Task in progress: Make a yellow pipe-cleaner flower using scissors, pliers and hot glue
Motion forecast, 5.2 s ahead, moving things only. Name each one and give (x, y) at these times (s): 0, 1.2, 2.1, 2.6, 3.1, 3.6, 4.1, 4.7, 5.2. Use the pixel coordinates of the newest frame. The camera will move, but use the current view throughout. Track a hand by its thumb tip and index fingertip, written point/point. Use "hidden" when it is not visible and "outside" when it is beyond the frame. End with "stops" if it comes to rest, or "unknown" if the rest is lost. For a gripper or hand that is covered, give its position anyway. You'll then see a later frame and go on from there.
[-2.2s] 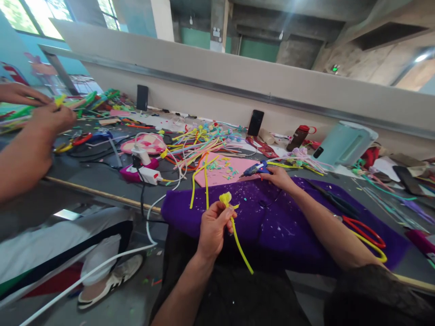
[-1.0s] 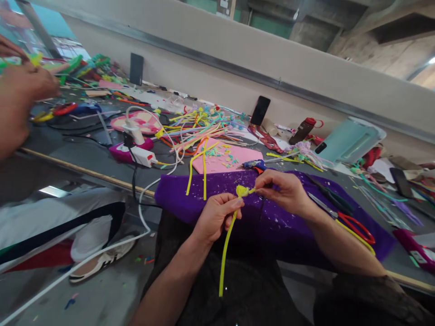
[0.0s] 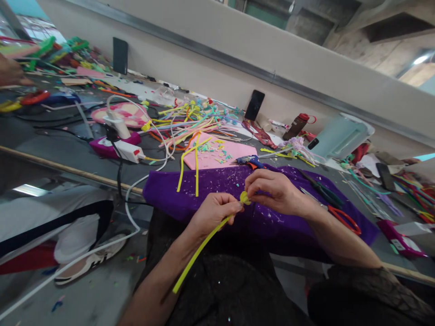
yellow pipe-cleaner flower with stem: (244, 197) (242, 195) (215, 176) (217, 185) (214, 183) (215, 183) (216, 185) (214, 186) (221, 189)
left hand: (243, 205)/(239, 213) (241, 202)/(238, 210) (217, 187)/(218, 187) (223, 197)/(223, 186) (222, 193)/(220, 189) (221, 193)/(222, 190) (223, 196)/(222, 190) (219, 195)/(219, 191) (224, 199)/(221, 194)
right hand: (252, 199)/(250, 200) (258, 193)/(249, 192) (223, 209)/(219, 207) (231, 203)/(227, 201) (227, 205)/(225, 205) (224, 206)/(220, 208) (225, 206)/(224, 211) (222, 207)/(222, 212) (224, 208)/(223, 215)

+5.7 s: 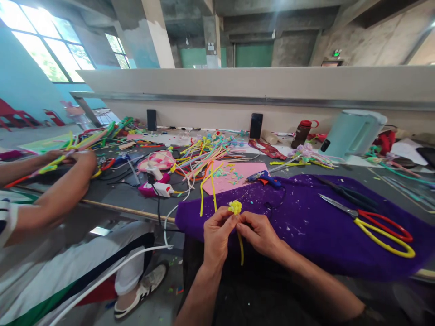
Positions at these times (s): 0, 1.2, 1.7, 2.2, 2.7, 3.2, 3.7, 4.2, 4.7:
yellow pipe-cleaner flower with stem: (235, 208) (219, 197) (223, 196) stops
left hand: (237, 217)/(236, 214) (224, 204)/(225, 204) (227, 202)/(227, 205) (229, 205)/(227, 204) (230, 206)/(227, 206) (231, 209)/(227, 208) (233, 210)/(229, 207) (231, 208)/(228, 206) (230, 206)/(229, 208)
right hand: (238, 226)/(239, 232) (228, 179)/(229, 176) (239, 188)/(239, 191) (235, 204)/(235, 199) (234, 208)/(234, 207) (235, 211)/(237, 211) (236, 210)/(237, 210) (236, 207)/(235, 206) (235, 208)/(237, 206)

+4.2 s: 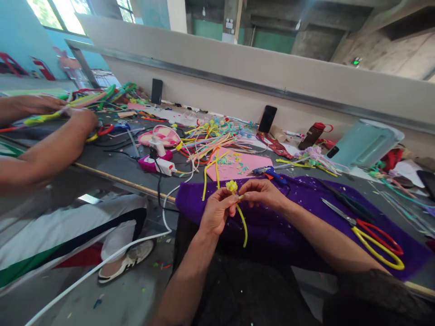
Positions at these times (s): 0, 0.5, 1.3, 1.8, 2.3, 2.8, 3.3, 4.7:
blue hot glue gun: (267, 172) (267, 172) (267, 172) (267, 172) (268, 170) (265, 172) (279, 152) (269, 199)
small pale yellow pipe-cleaner piece: (240, 197) (240, 195) (239, 195) (237, 194) (238, 191) (235, 190) (234, 188) (237, 191)
right hand: (244, 196)/(241, 195) (243, 197)/(244, 196) (242, 196)/(244, 196) (243, 194)/(243, 194) (275, 175)/(279, 175) (272, 178)/(275, 179) (281, 168)/(279, 164) (271, 217)/(268, 205)

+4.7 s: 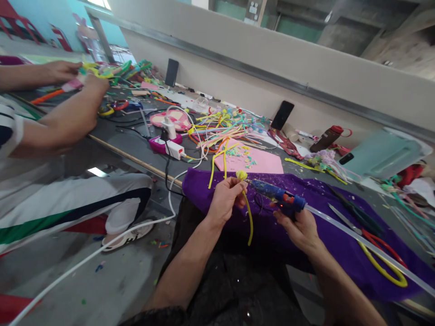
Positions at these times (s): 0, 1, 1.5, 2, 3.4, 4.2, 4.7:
yellow pipe-cleaner flower with stem: (241, 177) (243, 177) (243, 177) (243, 178) (250, 177) (263, 183) (271, 194)
blue hot glue gun: (279, 196) (279, 197) (278, 198) (281, 197) (271, 167) (268, 169) (268, 169)
small pale yellow pipe-cleaner piece: (245, 183) (246, 184) (246, 184) (248, 183) (255, 186) (265, 191) hidden
left hand: (248, 183)/(244, 187) (248, 184)/(244, 187) (248, 185)/(244, 187) (249, 184)/(245, 188) (254, 186)/(248, 191) (266, 192)/(260, 198) (266, 199)/(263, 204)
right hand: (277, 213)/(275, 202) (275, 210)/(273, 197) (274, 212)/(273, 197) (277, 212)/(275, 196) (275, 172)/(275, 174) (271, 194)/(269, 195) (282, 191)/(279, 193)

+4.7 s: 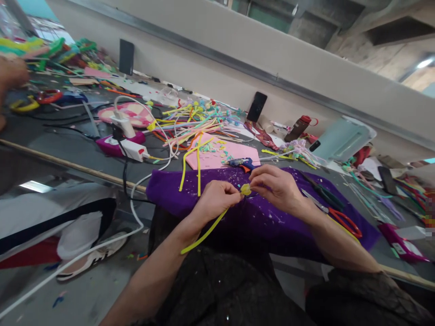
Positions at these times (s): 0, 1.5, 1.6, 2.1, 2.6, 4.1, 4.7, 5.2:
yellow pipe-cleaner flower with stem: (245, 190) (243, 194) (243, 194) (243, 188) (235, 174) (225, 172) (223, 177) (219, 172)
left hand: (241, 197)/(239, 202) (242, 199)/(237, 205) (242, 199)/(238, 205) (240, 194)/(236, 199) (237, 185)/(234, 185) (228, 183)/(226, 181) (229, 186)/(226, 183) (223, 180)/(221, 179)
right hand: (255, 186)/(252, 189) (250, 193)/(246, 195) (250, 193)/(246, 195) (262, 183)/(253, 178) (238, 200)/(233, 199) (229, 195)/(227, 199) (229, 198)/(226, 200) (248, 189)/(245, 188)

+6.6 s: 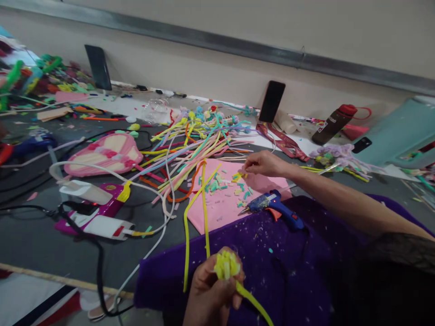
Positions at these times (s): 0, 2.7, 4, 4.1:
yellow pipe-cleaner flower with stem: (227, 267) (226, 274) outside (310, 319)
small yellow pipe-cleaner piece: hidden (240, 180) outside outside
left hand: (236, 275)/(237, 272) (238, 270)/(235, 294) outside outside
right hand: (248, 169)/(246, 172) (244, 174)/(244, 175) outside outside

